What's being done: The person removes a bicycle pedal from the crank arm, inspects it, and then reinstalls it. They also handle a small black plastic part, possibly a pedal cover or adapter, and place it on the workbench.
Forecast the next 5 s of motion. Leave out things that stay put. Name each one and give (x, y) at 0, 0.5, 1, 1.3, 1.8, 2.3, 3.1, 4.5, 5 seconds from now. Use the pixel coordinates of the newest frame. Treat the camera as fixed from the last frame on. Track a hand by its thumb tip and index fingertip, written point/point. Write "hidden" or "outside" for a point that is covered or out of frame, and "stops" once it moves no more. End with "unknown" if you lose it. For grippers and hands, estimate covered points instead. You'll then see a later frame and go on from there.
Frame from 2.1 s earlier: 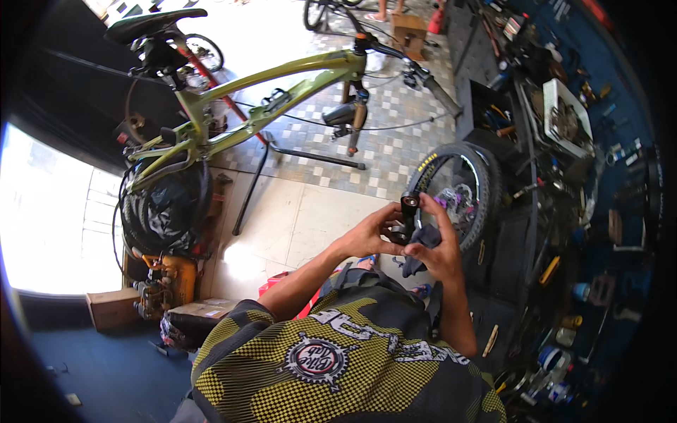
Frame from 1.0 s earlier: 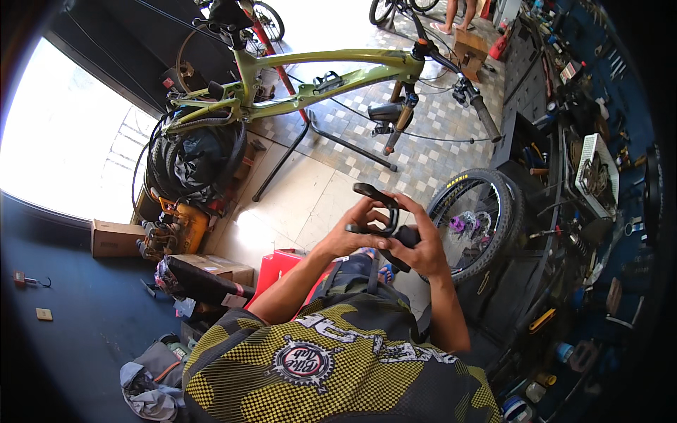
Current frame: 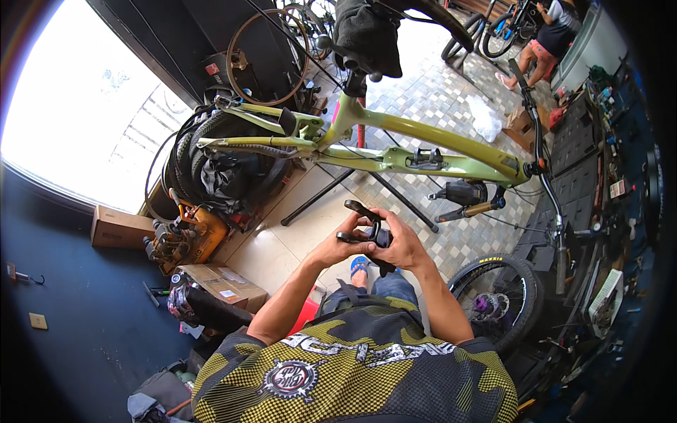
black U-shaped suspension yoke: (368, 225) (388, 158) (363, 152) (363, 150) (367, 151) (367, 151) (351, 156) (352, 153) (356, 161)
dark grey rag: (382, 254) (390, 181) (366, 173) (362, 173) (359, 175) (358, 174) (344, 181) (350, 184) (355, 187)
left hand: (375, 248)/(373, 212) (333, 172)/(324, 155) (327, 159)/(330, 114) (331, 153)/(337, 120) (336, 152)/(339, 120) (336, 152)/(339, 120) (331, 154)/(338, 123) (347, 156)/(353, 120) (308, 121)/(315, 109)
right hand: (367, 249)/(374, 209) (380, 167)/(387, 143) (354, 160)/(358, 144) (354, 154)/(360, 137) (356, 154)/(363, 142) (356, 153)/(364, 140) (342, 160)/(350, 143) (341, 162)/(361, 140) (344, 165)/(365, 145)

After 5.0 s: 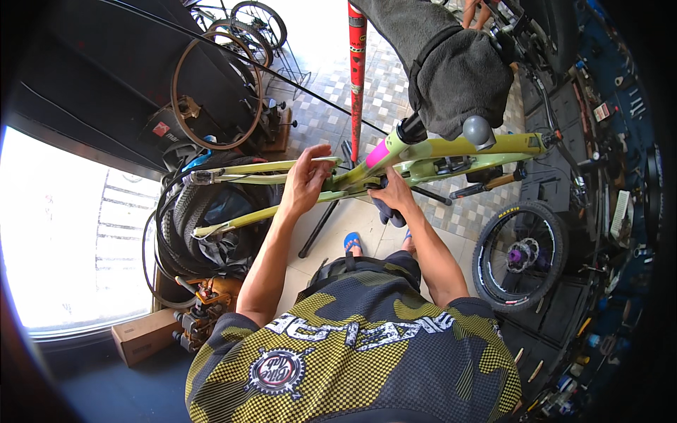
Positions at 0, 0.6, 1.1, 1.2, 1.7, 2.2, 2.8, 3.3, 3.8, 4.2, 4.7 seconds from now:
black U-shaped suspension yoke: (379, 183) (372, 184) (368, 215) (361, 206) (357, 180) (348, 171) (346, 174) (343, 175) (340, 174) (333, 172) (341, 174)
dark grey rag: (388, 211) (378, 210) (400, 246) (390, 246) (367, 225) (358, 211) (358, 214) (356, 213) (353, 212) (374, 223) (383, 240)
left hand: (328, 169)/(330, 150) (345, 202)/(342, 182) (359, 226)/(360, 195) (353, 212)/(354, 198) (342, 186)/(352, 188) (334, 205)/(326, 178) (334, 206)/(339, 202) (343, 202)/(335, 194) (342, 186)/(334, 176) (337, 187)/(329, 178) (347, 187)/(337, 176)
right hand: (369, 193)/(381, 162) (363, 195)/(364, 172) (371, 238)/(370, 210) (363, 225)/(361, 213) (352, 202)/(354, 192) (348, 190)/(346, 183) (345, 191)/(342, 184) (343, 190)/(341, 184) (342, 190)/(339, 181) (369, 205)/(371, 190) (379, 220)/(380, 210)

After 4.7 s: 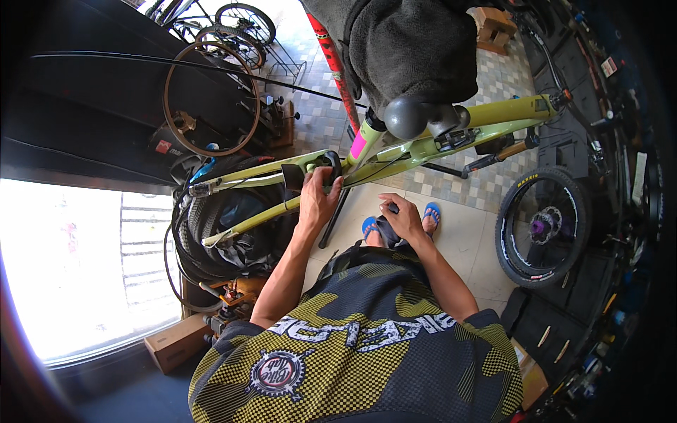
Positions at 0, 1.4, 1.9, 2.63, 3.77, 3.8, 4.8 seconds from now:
black U-shaped suspension yoke: (332, 167) (375, 230) (467, 262) (549, 313) (599, 289) (600, 291) (606, 301)
dark grey rag: (388, 227) (421, 258) (468, 303) (505, 318) hidden hidden hidden
left hand: (340, 180)/(329, 170) (381, 243)/(370, 228) (471, 271)/(466, 258) (546, 323)/(549, 311) (596, 296)/(596, 289) (598, 298)/(598, 292) (604, 306)/(604, 301)
right hand: (382, 207)/(382, 196) (420, 241)/(422, 234) (461, 294)/(468, 285) (513, 315)/(511, 315) unknown

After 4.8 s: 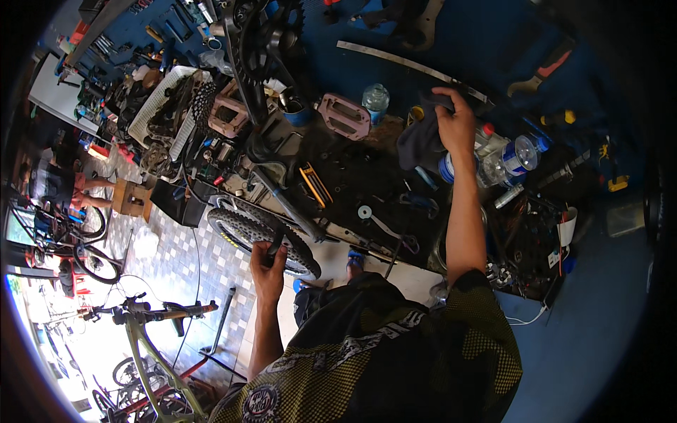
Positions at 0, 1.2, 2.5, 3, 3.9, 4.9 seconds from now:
black U-shaped suspension yoke: (274, 245) (258, 250) (297, 210) (301, 204) (295, 218) (254, 363)
dark grey rag: (420, 140) (405, 148) stops
yellow and black utility knife: (315, 184) (298, 145) (298, 153) stops
left hand: (283, 247)/(274, 249) (258, 254)/(260, 251) (284, 230)/(298, 210) (299, 228)/(288, 206) (308, 246)/(286, 224) (270, 369)/(240, 363)
right hand: (438, 104)/(434, 91) (301, 156)/(309, 140) (310, 245)/(305, 178) (324, 224)/(316, 176) (304, 231)/(297, 198) (265, 363)/(239, 349)

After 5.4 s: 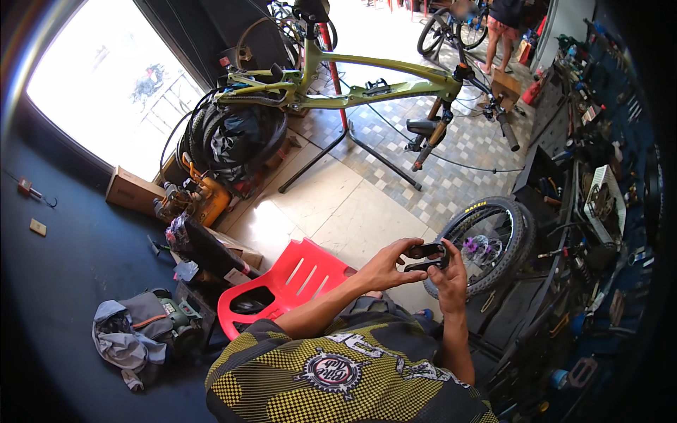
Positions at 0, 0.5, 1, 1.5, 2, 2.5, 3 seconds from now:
black U-shaped suspension yoke: (428, 257) (436, 264) (451, 278) (487, 314) (483, 301) (484, 302) (466, 288)
left hand: (423, 277)/(421, 240) (429, 288)/(432, 252) (442, 290)/(451, 270) (485, 316)/(490, 309) (482, 306)/(489, 295) (480, 319)/(490, 301) (468, 297)/(474, 281)
right hand: (430, 269)/(443, 240) (437, 272)/(450, 249) (445, 286)/(467, 263) unknown

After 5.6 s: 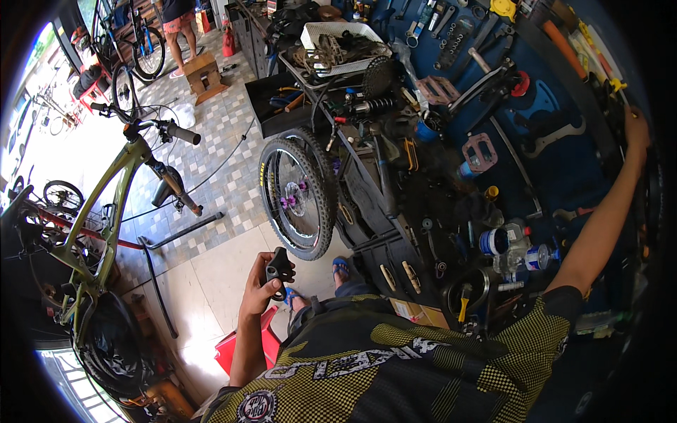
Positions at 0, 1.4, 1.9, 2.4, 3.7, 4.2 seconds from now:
black U-shaped suspension yoke: (279, 271) (281, 269) (275, 268) (283, 258) (218, 316) (225, 296)
black rocker link with bearings: hidden hidden hidden (552, 120) (188, 269) (193, 256)
left hand: (277, 282)/(280, 257) (283, 279)/(283, 255) (275, 276)/(278, 253) (274, 270)/(297, 238) (221, 347)/(222, 289) (241, 318)/(217, 275)

